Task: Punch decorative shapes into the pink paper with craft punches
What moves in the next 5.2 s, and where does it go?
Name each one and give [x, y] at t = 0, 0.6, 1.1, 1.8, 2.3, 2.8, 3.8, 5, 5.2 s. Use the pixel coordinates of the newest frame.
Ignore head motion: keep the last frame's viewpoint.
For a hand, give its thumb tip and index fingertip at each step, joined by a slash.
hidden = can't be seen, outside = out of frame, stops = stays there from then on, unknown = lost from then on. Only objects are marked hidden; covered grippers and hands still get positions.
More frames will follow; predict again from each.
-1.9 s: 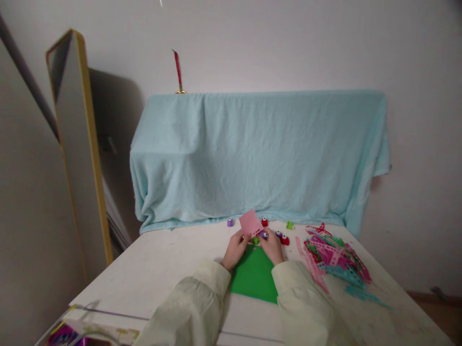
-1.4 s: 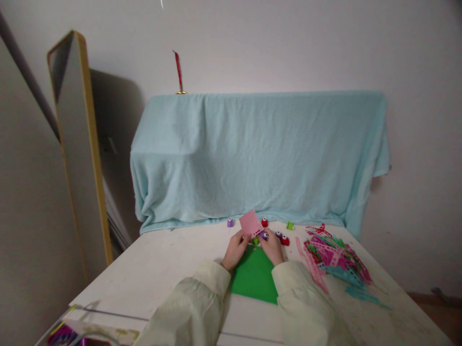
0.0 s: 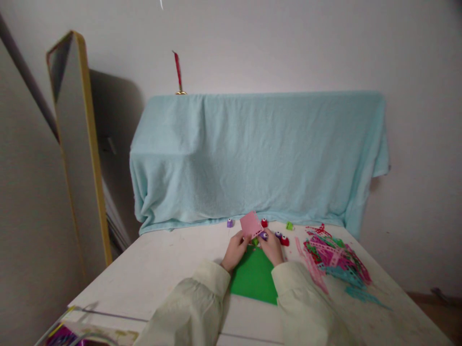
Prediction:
pink paper square: [251, 225] [251, 225] [251, 226] [252, 226] [252, 226] [252, 226] [252, 227] [245, 221] [237, 218]
left hand: [250, 235]/[252, 239] [250, 235]/[252, 239] [250, 236]/[251, 240] [251, 235]/[252, 240] [251, 236]/[251, 241] [251, 236]/[251, 242] [251, 237]/[252, 242] [246, 231]/[249, 238] [241, 228]/[245, 233]

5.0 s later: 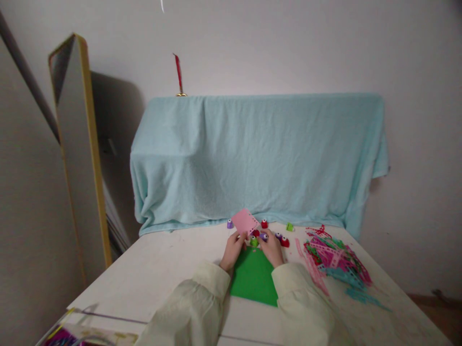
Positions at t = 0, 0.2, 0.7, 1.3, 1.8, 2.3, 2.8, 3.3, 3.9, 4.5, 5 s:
pink paper square: [245, 222] [237, 219] [235, 224] [231, 223] [232, 223] [234, 223] [233, 222] [234, 222] [236, 222] stops
purple craft punch: hidden [250, 230] [250, 230] [250, 230] [250, 230] [251, 232] [255, 222] [251, 225] [252, 224] [249, 227] [246, 229]
left hand: [246, 232]/[249, 239] [241, 229]/[245, 234] [245, 231]/[245, 232] [241, 229]/[242, 228] [241, 228]/[242, 229] [242, 229]/[243, 228] [241, 228]/[242, 232] [240, 229]/[241, 234] [241, 229]/[242, 236] stops
right hand: [260, 237]/[260, 232] [261, 237]/[263, 233] [264, 238]/[264, 233] [262, 234]/[262, 226] [254, 229]/[254, 223] [249, 236]/[251, 228] [254, 225]/[257, 220] [250, 229]/[251, 221] [251, 229]/[252, 219] [248, 229]/[249, 222] [245, 233]/[247, 226]

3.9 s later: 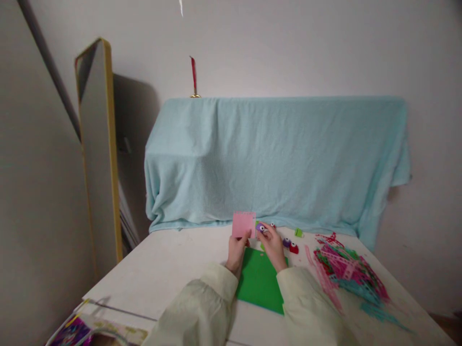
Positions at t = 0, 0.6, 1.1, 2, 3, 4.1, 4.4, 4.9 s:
left hand: [250, 232]/[250, 239] [248, 231]/[249, 239] [249, 232]/[250, 240] [252, 232]/[253, 231] [252, 235]/[253, 236] [249, 234]/[251, 232] stops
right hand: [259, 232]/[261, 222] [257, 232]/[257, 226] [253, 237]/[255, 229] [254, 236]/[254, 232] stops

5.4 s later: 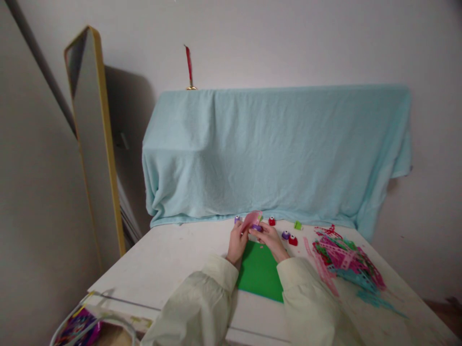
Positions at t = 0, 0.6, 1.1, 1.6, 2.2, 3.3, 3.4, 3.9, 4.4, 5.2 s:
left hand: [250, 229]/[253, 224] [251, 228]/[255, 228] [252, 227]/[253, 227] [252, 227]/[253, 228] [250, 228]/[252, 228] [250, 228]/[251, 236] stops

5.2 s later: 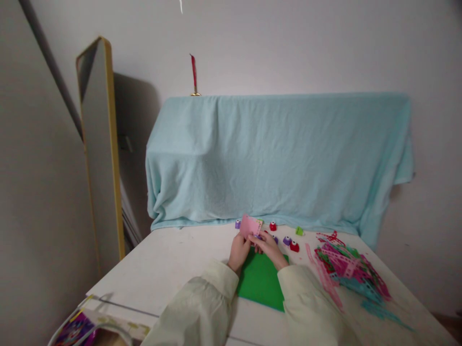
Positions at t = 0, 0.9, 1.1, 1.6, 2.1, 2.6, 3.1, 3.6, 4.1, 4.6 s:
left hand: [252, 234]/[253, 244] [252, 236]/[253, 243] [252, 236]/[254, 243] [252, 235]/[255, 243] [251, 232]/[254, 237] [250, 231]/[254, 231] [251, 231]/[253, 230] [250, 231]/[254, 235] stops

